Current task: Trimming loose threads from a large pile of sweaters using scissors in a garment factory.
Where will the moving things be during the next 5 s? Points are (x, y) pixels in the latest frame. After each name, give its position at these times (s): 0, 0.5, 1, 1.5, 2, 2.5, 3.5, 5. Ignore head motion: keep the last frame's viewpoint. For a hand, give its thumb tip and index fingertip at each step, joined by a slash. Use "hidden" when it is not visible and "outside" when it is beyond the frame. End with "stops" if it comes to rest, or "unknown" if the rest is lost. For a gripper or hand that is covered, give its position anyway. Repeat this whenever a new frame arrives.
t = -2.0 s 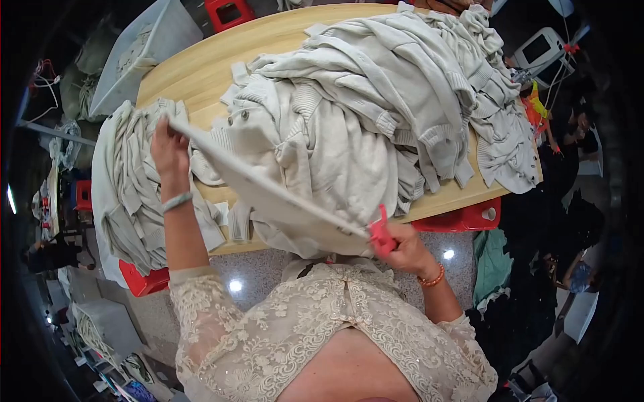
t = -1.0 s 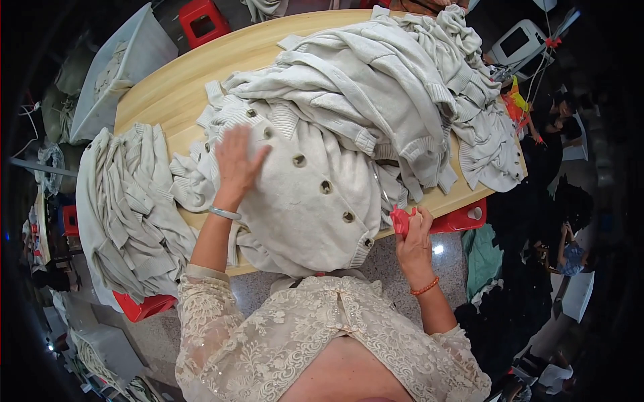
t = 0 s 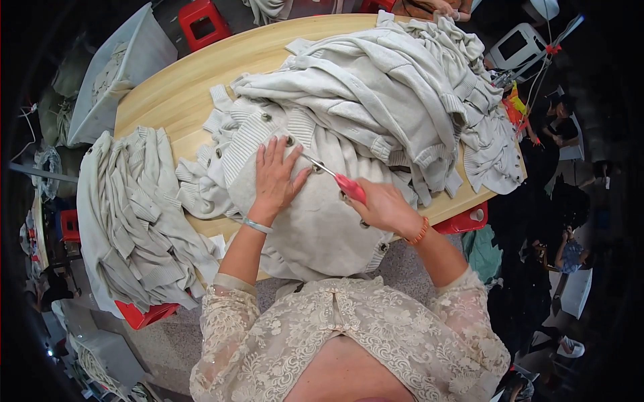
red-handled tool with long metal tip: (344, 183) (367, 221) (396, 243) (403, 257) (413, 275) (410, 281) (392, 227) (408, 169)
light grey buttoned cardigan: (307, 209) (304, 204) (297, 198) (294, 198) (294, 199) (292, 191) (290, 196) (260, 225)
left hand: (307, 169)/(299, 147) (309, 171)/(311, 158) (344, 202)/(347, 183) (355, 229)/(357, 202) (372, 251)/(380, 233) (366, 256)/(377, 235) (318, 215)/(317, 196) (74, 291)/(57, 275)
right hand: (351, 202)/(359, 191) (374, 241)/(381, 232) (400, 253)/(404, 242) (406, 268)/(408, 258) (417, 284)/(419, 277) (413, 291)/(416, 285) (392, 232)/(395, 227) (387, 226)/(383, 190)

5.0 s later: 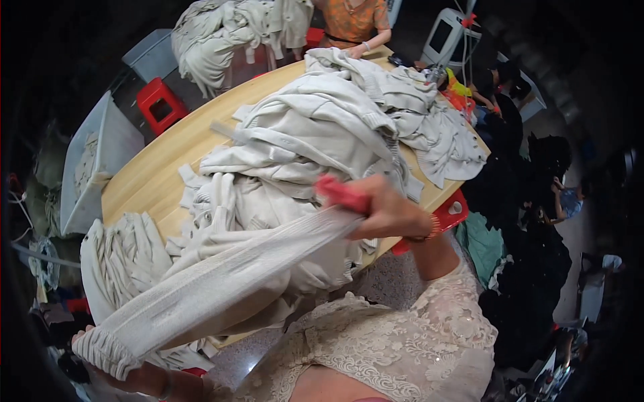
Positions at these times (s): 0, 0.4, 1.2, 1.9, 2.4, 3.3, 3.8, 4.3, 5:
red-handled tool with long metal tip: (334, 191) (360, 184) (432, 167) (466, 130) (465, 121) (368, 239) (293, 232) (333, 228) (365, 244)
light grey buttoned cardigan: (241, 271) (275, 243) (281, 230) (282, 248) stops
left hand: (94, 340)/(78, 328) (175, 234)/(179, 238) (212, 226)/(206, 219) (254, 232)/(237, 216) (252, 231)/(236, 216) (292, 238)/(276, 217) (296, 242)/(280, 222) (295, 237)/(282, 217) (308, 218)/(304, 210)
right hand: (331, 242)/(320, 214) (372, 207)/(375, 199) (429, 173)/(435, 178) (462, 141)/(462, 146) (462, 134)/(461, 134) (376, 243)/(372, 230) (313, 243)/(317, 231) (348, 241)/(353, 232) (379, 254)/(380, 246)

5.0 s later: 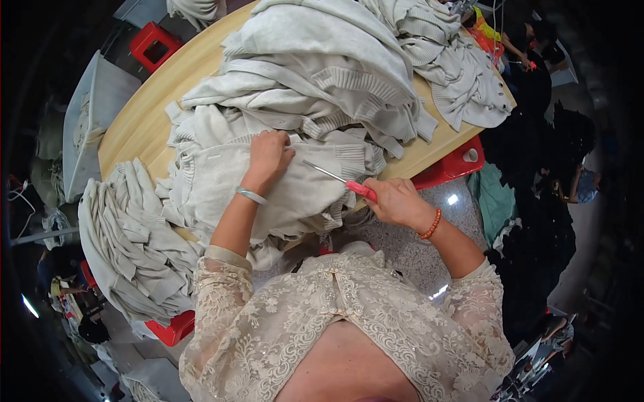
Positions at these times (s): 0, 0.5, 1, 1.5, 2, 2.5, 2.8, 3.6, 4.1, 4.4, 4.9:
red-handled tool with long metal tip: (354, 187) (383, 192) (379, 197) (399, 196) (396, 203) (391, 187) (324, 186) (318, 125) (218, 218) (225, 241) (263, 175)
light grey buttoned cardigan: (267, 186) (260, 179) (262, 180) (267, 181) (254, 184) (259, 188) (231, 205) (215, 228) (237, 218) (244, 205) (150, 276)
left hand: (292, 152)/(288, 143) (319, 159)/(314, 147) (325, 149)/(321, 142) (347, 150)/(340, 149) (346, 147)/(344, 154) (197, 199)/(185, 185) (214, 210)/(208, 203) (208, 266)/(199, 251) (284, 282)/(196, 233) (268, 237)/(209, 216) (106, 357)/(100, 343)
right hand: (369, 200)/(371, 190) (392, 202)/(395, 195) (386, 210)/(390, 201) (403, 210)/(408, 203) (398, 215)/(402, 207) (386, 192)/(390, 186) (316, 210)/(315, 190) (308, 167)/(296, 148) (236, 252)/(228, 238) (250, 262)/(240, 249) (266, 197)/(258, 191)

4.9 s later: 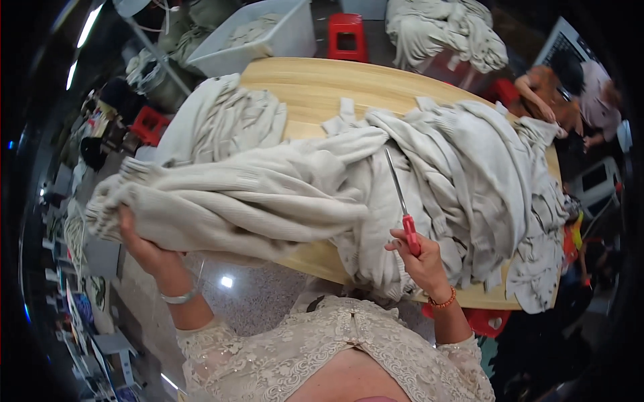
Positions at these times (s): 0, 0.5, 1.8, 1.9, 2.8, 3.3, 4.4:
red-handled tool with long metal tip: (410, 229) (386, 208) (508, 213) (508, 219) (385, 224) (424, 285) (405, 220)
light grey buttoned cardigan: (236, 201) (111, 149) (204, 147) stops
light grey buttoned cardigan: (382, 226) (382, 226) (372, 227) (374, 228) (345, 206) (367, 230) (367, 203)
left hand: (122, 209)/(126, 190) (58, 89)/(61, 89) (345, 170)/(356, 150) (348, 170)/(361, 152) (311, 129)/(313, 123) (381, 200)/(389, 169) (375, 176)/(377, 156)
right hand: (399, 244)/(394, 234) (378, 219)/(377, 214) (496, 224)/(497, 221) (498, 229)/(503, 228) (375, 241)/(386, 244) (426, 300)/(434, 294) (409, 233)/(412, 223)

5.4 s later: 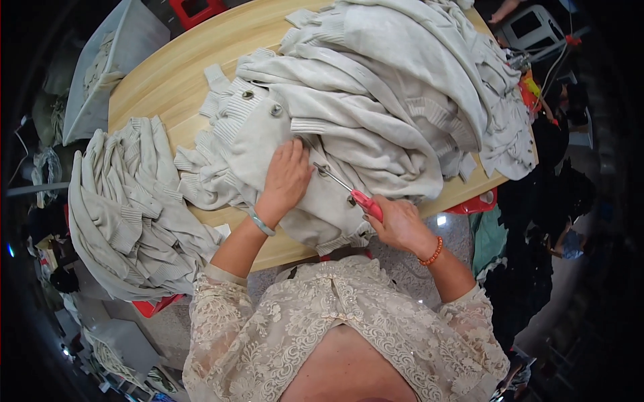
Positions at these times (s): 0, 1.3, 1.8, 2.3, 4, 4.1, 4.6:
red-handled tool with long metal tip: (361, 200) (396, 254) (396, 261) (395, 235) (353, 233) (355, 247) (343, 267)
light grey buttoned cardigan: (287, 171) (298, 175) (289, 172) (248, 193) stops
left hand: (312, 169)/(305, 147) (349, 203)/(351, 191) (345, 227)/(356, 214) (182, 240)/(170, 234) (295, 239)/(293, 227) (301, 236)/(297, 227) (283, 243)/(281, 237)
right hand: (370, 218)/(376, 206) (405, 264)/(409, 259) (408, 272)/(408, 262) (402, 244)/(398, 228) (369, 240)/(364, 230) (374, 252)/(370, 245) (361, 272)/(359, 264)

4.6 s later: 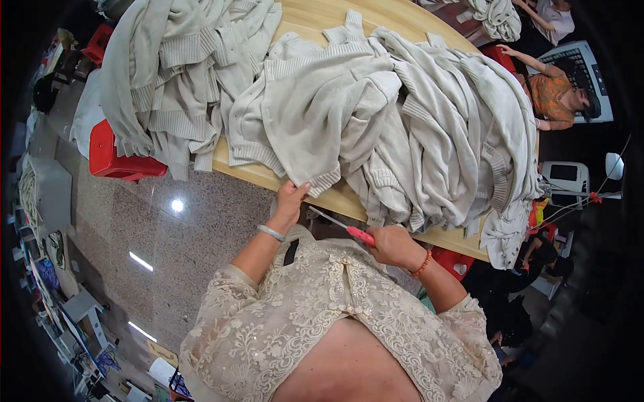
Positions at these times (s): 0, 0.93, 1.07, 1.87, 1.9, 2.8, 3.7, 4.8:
red-handled tool with long metal tip: (356, 233) (418, 200) (474, 222) (389, 145) (387, 141) (404, 170) (414, 197) (412, 229)
light grey buttoned cardigan: (312, 116) (346, 109) (377, 106) (346, 108) (347, 109) (352, 107) (373, 116) (364, 113)
left hand: (308, 181)/(308, 175) (283, 56)/(291, 51) (322, 30)/(326, 24) (333, 68)/(340, 70) (333, 69)/(340, 70) (356, 97)/(362, 95) (369, 111)/(373, 114) (376, 154)/(371, 158)
right hand: (371, 246)/(372, 239) (405, 199)/(411, 185) (460, 213)/(466, 204) (390, 159)/(399, 157) (387, 154)/(396, 152) (400, 181)/(408, 179) (411, 212)/(418, 209) (412, 241)/(419, 238)

